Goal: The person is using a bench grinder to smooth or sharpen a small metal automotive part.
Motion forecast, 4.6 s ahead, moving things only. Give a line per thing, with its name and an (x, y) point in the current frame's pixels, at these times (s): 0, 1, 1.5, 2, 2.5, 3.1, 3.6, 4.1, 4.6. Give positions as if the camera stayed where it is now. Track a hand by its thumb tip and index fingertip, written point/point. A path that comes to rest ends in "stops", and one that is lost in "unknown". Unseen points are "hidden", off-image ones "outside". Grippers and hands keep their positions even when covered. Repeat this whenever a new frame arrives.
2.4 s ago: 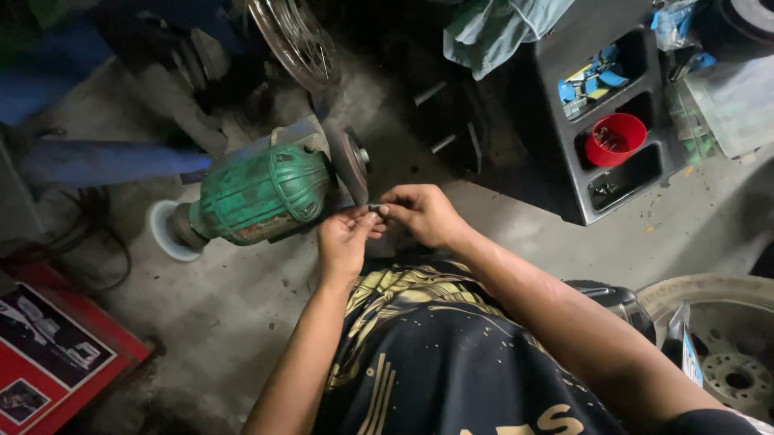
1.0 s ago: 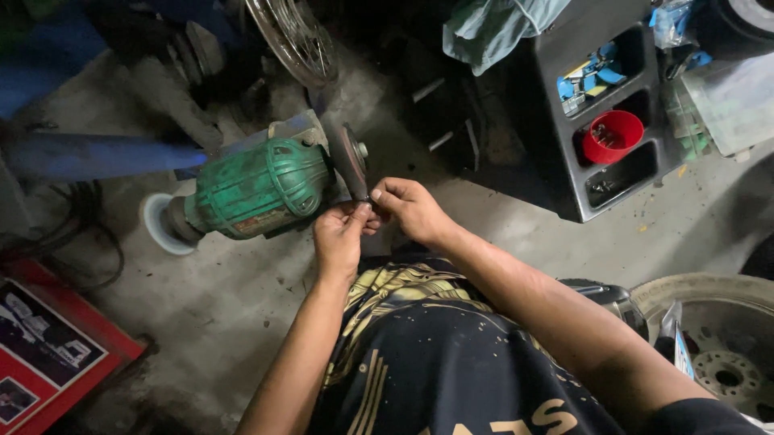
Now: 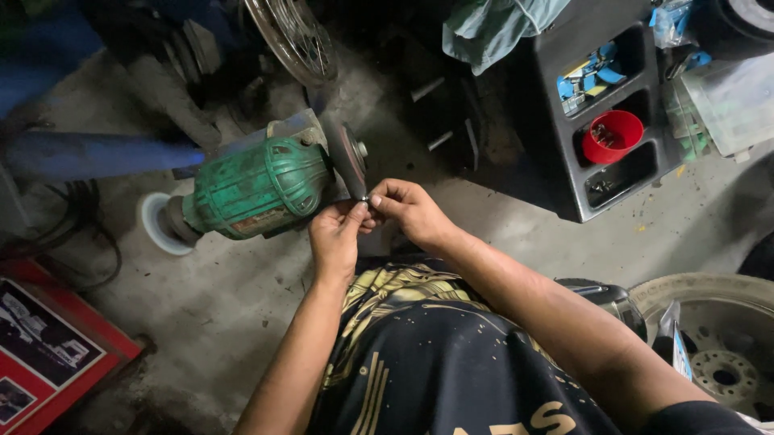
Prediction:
small metal bolt: (366, 199) (373, 199) (374, 202) (369, 199) (366, 201) (366, 202) (362, 204) (403, 197) (606, 191)
right hand: (373, 197)/(373, 208) (381, 190)/(378, 204) (379, 187)/(375, 204) (376, 188)/(371, 207) (376, 196)/(372, 208) (372, 201)/(369, 205) (368, 204)/(371, 205) (399, 210)/(414, 202) (611, 196)/(617, 197)

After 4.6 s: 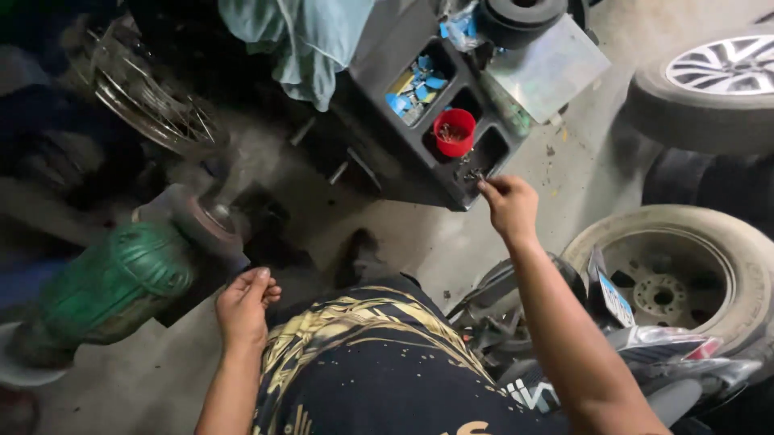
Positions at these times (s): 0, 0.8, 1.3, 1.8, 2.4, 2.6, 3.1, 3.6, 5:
left hand: (263, 272)/(266, 272) (235, 304)/(239, 303) unknown
right hand: (484, 181)/(491, 179) (440, 153)/(445, 153) unknown

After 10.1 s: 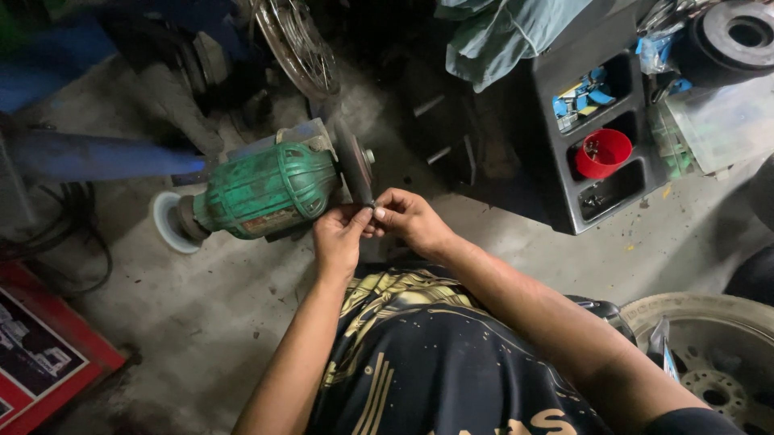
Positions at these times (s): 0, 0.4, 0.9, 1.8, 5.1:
right hand: (377, 209)/(376, 214) (376, 214)/(379, 214) (381, 203)/(377, 218) (376, 201)/(375, 221) (589, 174)/(590, 177)

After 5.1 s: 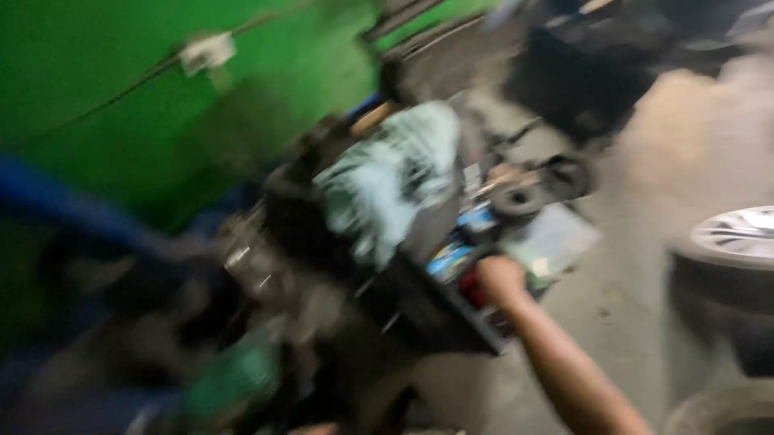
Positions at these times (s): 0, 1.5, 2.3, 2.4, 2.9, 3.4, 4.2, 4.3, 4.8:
small metal bolt: hidden hidden hidden hidden hidden hidden hidden (377, 343) (322, 369)
right hand: (487, 275)/(490, 277) (471, 259)/(475, 253) (469, 268)/(472, 260) (468, 268)/(474, 261) (474, 270)/(473, 261) (477, 260)/(477, 253) (432, 280)/(434, 281) (385, 324)/(389, 330) (327, 368)/(327, 369)

